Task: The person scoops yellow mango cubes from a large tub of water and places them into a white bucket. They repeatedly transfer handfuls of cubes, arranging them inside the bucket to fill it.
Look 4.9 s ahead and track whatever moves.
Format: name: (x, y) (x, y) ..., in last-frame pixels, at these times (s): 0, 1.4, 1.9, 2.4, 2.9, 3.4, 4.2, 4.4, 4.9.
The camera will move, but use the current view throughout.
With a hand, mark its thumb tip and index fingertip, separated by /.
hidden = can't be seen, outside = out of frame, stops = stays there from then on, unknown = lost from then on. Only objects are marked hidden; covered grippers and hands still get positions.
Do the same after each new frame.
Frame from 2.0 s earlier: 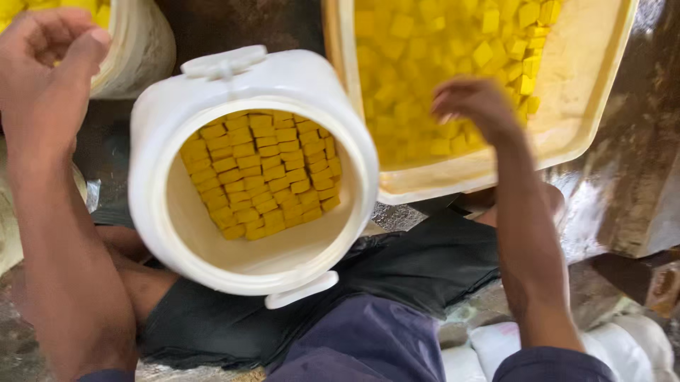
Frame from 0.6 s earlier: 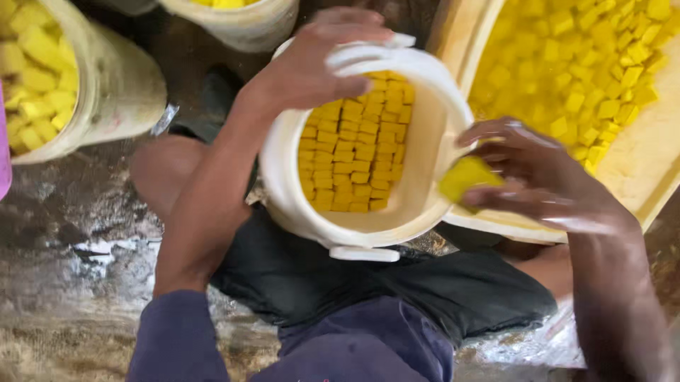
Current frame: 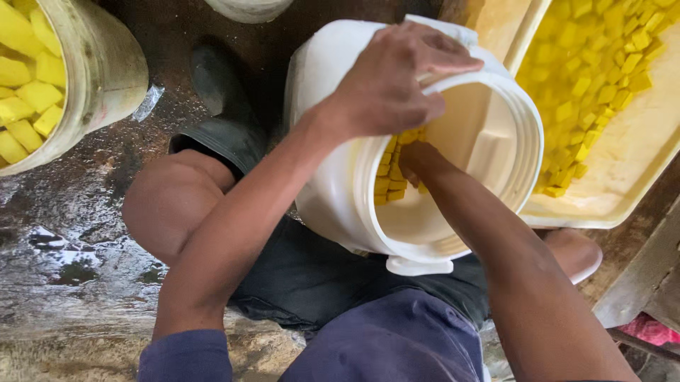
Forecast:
white wide-mouth plastic bucket with stacked cubes: (412, 143) (320, 59) (375, 86) (390, 122) (377, 136) (402, 161) (411, 144) (423, 144) (431, 150)
left hand: (428, 101)/(474, 68) (396, 10)/outside (377, 14)/outside (378, 7)/outside (376, 35)/(338, 3) (367, 50)/(316, 21) (410, 39)/outside (415, 51)/(400, 19) (415, 54)/(401, 4)

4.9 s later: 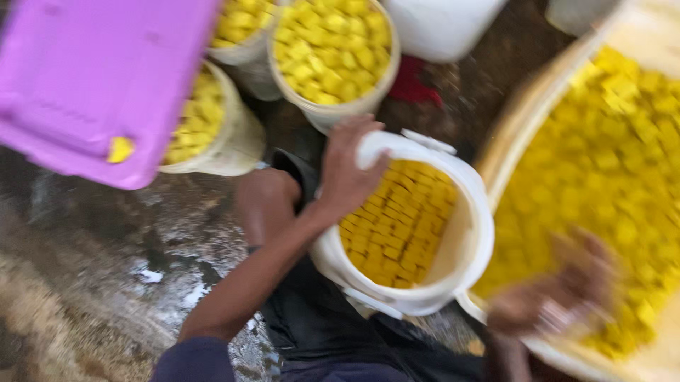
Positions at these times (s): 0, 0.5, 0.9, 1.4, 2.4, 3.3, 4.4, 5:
white wide-mouth plastic bucket with stacked cubes: (402, 223) (396, 218) (383, 218) (377, 208) (384, 191) (385, 199) (371, 227) (351, 217)
left hand: (386, 152)/(378, 125) (388, 141)/(375, 105) (390, 148)/(374, 114) (382, 152)/(381, 127) (387, 128)/(360, 87) (395, 142)/(372, 101) (371, 169)/(352, 132) (383, 151)/(373, 117)
right hand: (576, 300)/(614, 260) (545, 290)/(581, 240) (603, 300)/(651, 264) (597, 292)/(634, 261) (660, 242)/outside (462, 238)/(493, 209) (499, 278)/(504, 249) (456, 232)/(462, 209)

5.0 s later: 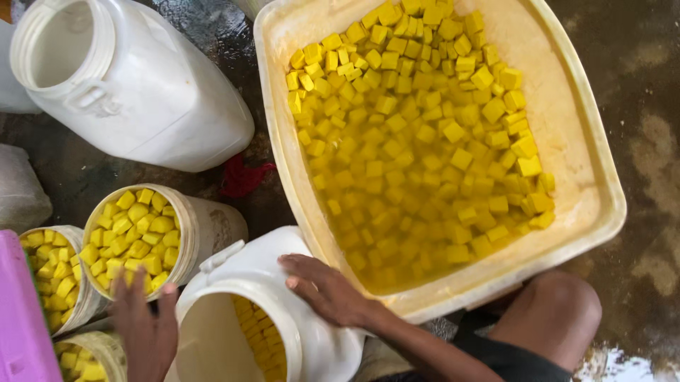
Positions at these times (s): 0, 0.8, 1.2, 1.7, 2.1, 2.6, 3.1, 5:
white wide-mouth plastic bucket with stacked cubes: (266, 318) (263, 288) stops
handful of yellow mango cubes: hidden (338, 64) (316, 55) (323, 53) (336, 56) (355, 50) (347, 68) (261, 357)
left hand: (181, 289)/(159, 270) (227, 340)/(220, 320) (233, 349)/(225, 329) (235, 354)/(226, 332) unknown
right hand: (298, 278)/(291, 254) (335, 72)/(335, 58) (308, 57)/(315, 44) (323, 57)/(326, 41) (345, 69)/(335, 60) (354, 59)/(357, 41) (346, 88)/(349, 62) outside/(261, 336)

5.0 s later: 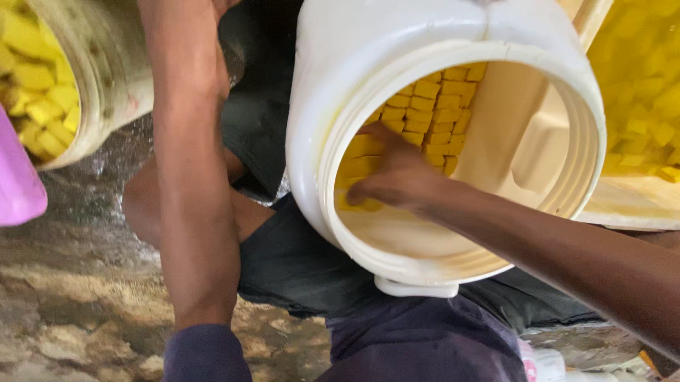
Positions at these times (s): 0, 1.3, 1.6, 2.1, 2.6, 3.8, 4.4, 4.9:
white wide-mouth plastic bucket with stacked cubes: (444, 138) (444, 138) (444, 138) (444, 138) (444, 138) (475, 73) (479, 67) (503, 6)
right hand: (351, 200)/(355, 140) (319, 166)/(314, 128) (318, 163)/(312, 128) (313, 168)/(306, 138) (547, 207)/(550, 151) outside outside outside

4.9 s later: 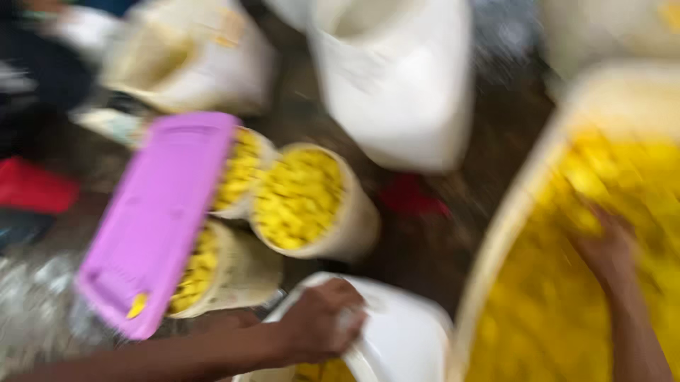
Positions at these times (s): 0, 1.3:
white wide-mouth plastic bucket with stacked cubes: (359, 340) (381, 361)
handful of yellow mango cubes: (581, 218) (647, 257)
left hand: (361, 322)/(361, 311) (343, 339)/(350, 320)
right hand: (565, 228)/(592, 203) (623, 268)/(657, 244)

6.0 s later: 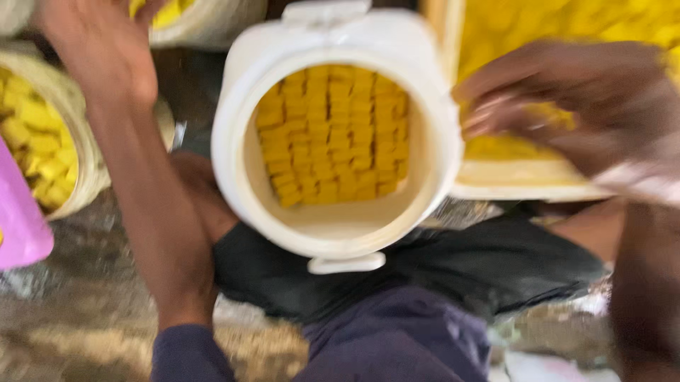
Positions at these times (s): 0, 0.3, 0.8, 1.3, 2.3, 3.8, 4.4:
handful of yellow mango cubes: hidden hidden hidden (496, 8) outside outside (472, 71)
right hand: (496, 118)/(477, 105) (522, 86)/(518, 74) (455, 82)/(449, 74) (500, 10)/outside outside outside (469, 111)/(446, 2)

